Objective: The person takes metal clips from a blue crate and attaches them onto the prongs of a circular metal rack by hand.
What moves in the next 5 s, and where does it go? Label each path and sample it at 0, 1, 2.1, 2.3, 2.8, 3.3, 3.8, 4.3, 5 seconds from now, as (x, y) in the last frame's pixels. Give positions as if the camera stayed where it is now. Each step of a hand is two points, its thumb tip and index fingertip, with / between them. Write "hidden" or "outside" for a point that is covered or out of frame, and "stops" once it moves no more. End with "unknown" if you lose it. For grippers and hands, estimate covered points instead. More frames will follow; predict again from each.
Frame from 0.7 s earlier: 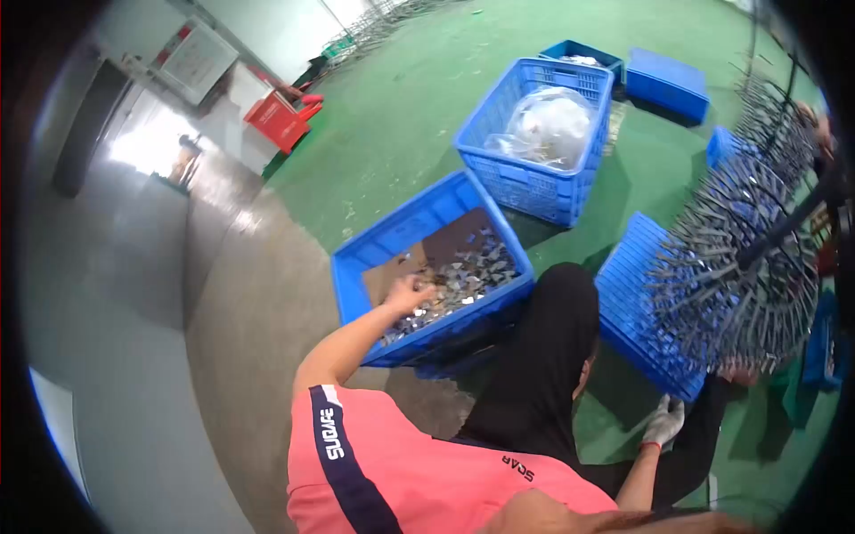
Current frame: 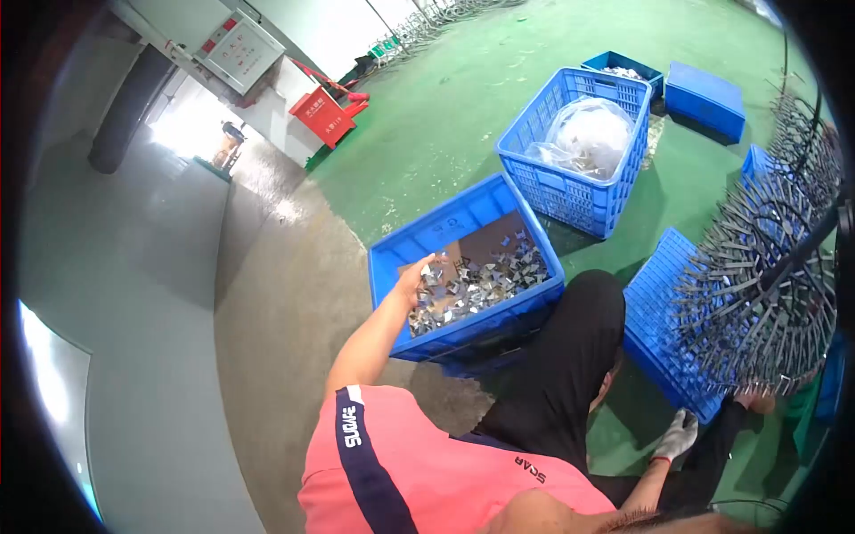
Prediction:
handful of small metal clips: (432, 272) hidden (682, 408) (677, 418) (669, 411) (664, 398) (671, 384) (672, 383) (665, 384)
left hand: (432, 255)/(445, 260) (447, 282)/(446, 281) (692, 384)/(699, 396) (692, 396)/(696, 410) (684, 394)/(686, 404) (684, 394)/(681, 395) (687, 367)/(683, 369) (687, 367)/(685, 368) (678, 369)/(675, 367)
right hand: (682, 412)/(683, 411) (682, 411)/(683, 411) (707, 447)/(718, 439) (703, 439)/(709, 430) (694, 419)/(696, 418) (693, 402)/(692, 407) (694, 392)/(696, 396) stops

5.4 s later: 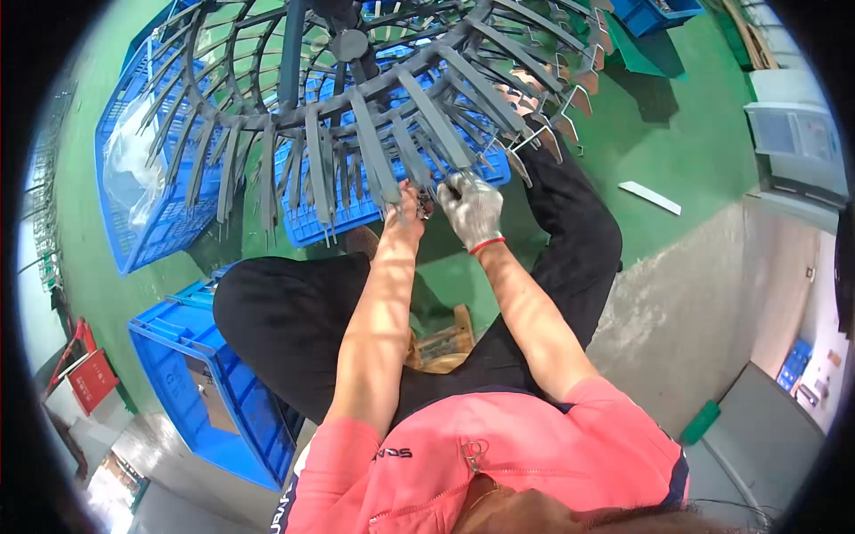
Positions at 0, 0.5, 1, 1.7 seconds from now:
handful of small metal clips: (423, 204) (423, 206) (417, 228) (412, 238)
left hand: (413, 179)/(410, 179) (417, 176)/(416, 176) (401, 191)/(427, 200) (412, 207)/(419, 211)
right hand: (443, 184)/(451, 186) (444, 186)/(451, 187) (444, 195)/(449, 192) (431, 220)/(433, 219)

